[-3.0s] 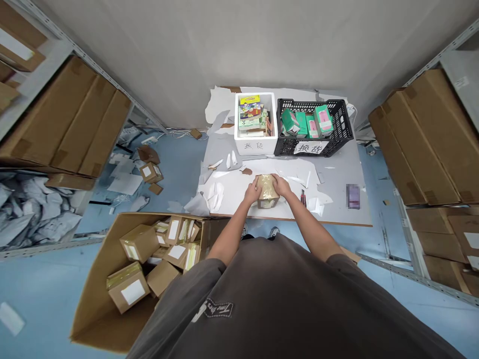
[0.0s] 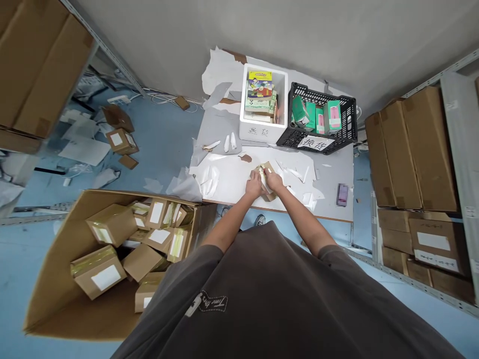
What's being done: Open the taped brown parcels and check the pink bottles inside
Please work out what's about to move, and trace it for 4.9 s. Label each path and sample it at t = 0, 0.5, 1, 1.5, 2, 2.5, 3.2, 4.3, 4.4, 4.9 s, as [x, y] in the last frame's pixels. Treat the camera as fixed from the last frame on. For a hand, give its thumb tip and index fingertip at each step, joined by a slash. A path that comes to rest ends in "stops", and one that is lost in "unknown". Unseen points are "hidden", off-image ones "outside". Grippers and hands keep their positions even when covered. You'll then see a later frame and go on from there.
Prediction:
red and black utility knife: hidden hidden hidden [296, 187] [295, 178] [297, 195] [303, 207] [296, 191] [301, 189] [299, 193]
left hand: [270, 192]/[263, 172] [267, 192]/[261, 173] [266, 193]/[261, 174] [269, 195]/[258, 177] [266, 193]/[270, 185] [263, 195]/[269, 182] [270, 192]/[270, 178] [269, 183]/[265, 174] stops
right hand: [260, 175]/[263, 168] [266, 184]/[267, 175] [284, 203]/[280, 198] [281, 188]/[288, 183] [276, 181]/[284, 174] [281, 191]/[279, 194] [286, 200]/[286, 204] [292, 190]/[293, 189] [297, 189]/[298, 188] [291, 193]/[291, 192]

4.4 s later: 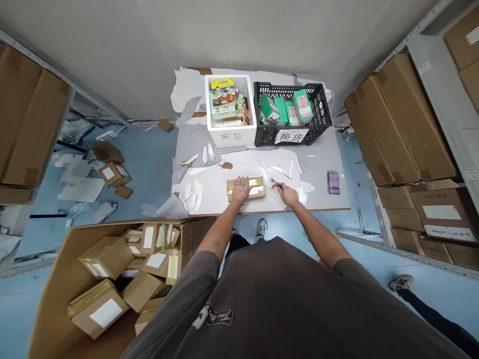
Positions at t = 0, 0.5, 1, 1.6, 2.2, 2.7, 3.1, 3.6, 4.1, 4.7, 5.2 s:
small taped brown parcel: [246, 187] [246, 189] [247, 190] [241, 187] [236, 188] [228, 187] stops
red and black utility knife: [280, 186] [278, 191] [293, 184] [264, 179] [258, 181] [252, 174] [254, 189] [256, 193] [253, 194] [265, 199] [255, 193]
left hand: [252, 187]/[248, 179] [252, 187]/[248, 179] [252, 187]/[248, 180] [238, 186]/[235, 178] [238, 188]/[237, 184] [235, 196]/[239, 192] [235, 201]/[237, 189] [235, 201]/[236, 185] [235, 203]/[237, 188] [236, 193]/[233, 177] [235, 185]/[233, 176]
right hand: [282, 187]/[284, 186] [276, 193]/[277, 191] [290, 185]/[291, 186] [253, 180]/[263, 179] [247, 182]/[256, 179] [243, 181]/[250, 175] [252, 189]/[252, 191] [250, 191]/[252, 196] [247, 193]/[252, 197] [258, 196]/[263, 201] [252, 193]/[253, 193]

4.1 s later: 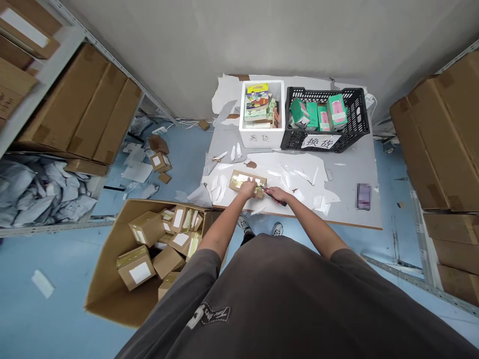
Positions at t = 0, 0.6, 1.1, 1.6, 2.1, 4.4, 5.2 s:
red and black utility knife: [272, 193] [284, 200] [274, 194] [303, 178] [273, 193] [270, 189] [255, 171]
left hand: [254, 200]/[258, 186] [256, 190]/[255, 175] [256, 183]/[256, 175] [259, 186]/[256, 176] [259, 186]/[252, 179] [249, 189]/[250, 191] [256, 195]/[248, 171]
right hand: [267, 192]/[271, 196] [277, 197]/[282, 202] [272, 192]/[273, 193] [297, 179]/[297, 179] [263, 192]/[272, 192] [267, 186]/[262, 179] [254, 174]/[255, 175]

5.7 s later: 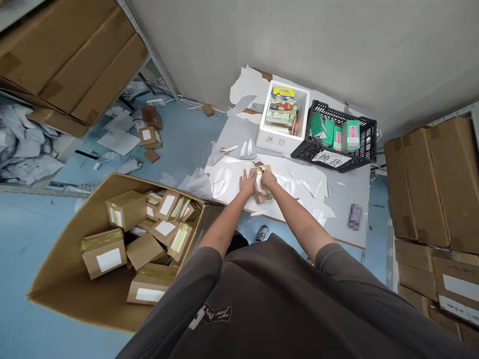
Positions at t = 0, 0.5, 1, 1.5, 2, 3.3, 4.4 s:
red and black utility knife: [271, 179] [276, 185] [282, 191] [280, 176] [280, 190] [285, 196] [277, 199]
left hand: [264, 195]/[257, 171] [260, 198]/[257, 172] [263, 198]/[255, 175] [262, 195]/[266, 185] [264, 203]/[265, 188] [266, 189]/[265, 176] [264, 189]/[264, 179]
right hand: [254, 179]/[260, 174] [259, 198]/[263, 192] [272, 192]/[281, 190] [270, 182]/[278, 177] [276, 189]/[278, 193] [283, 195]/[281, 200] [267, 196]/[274, 196]

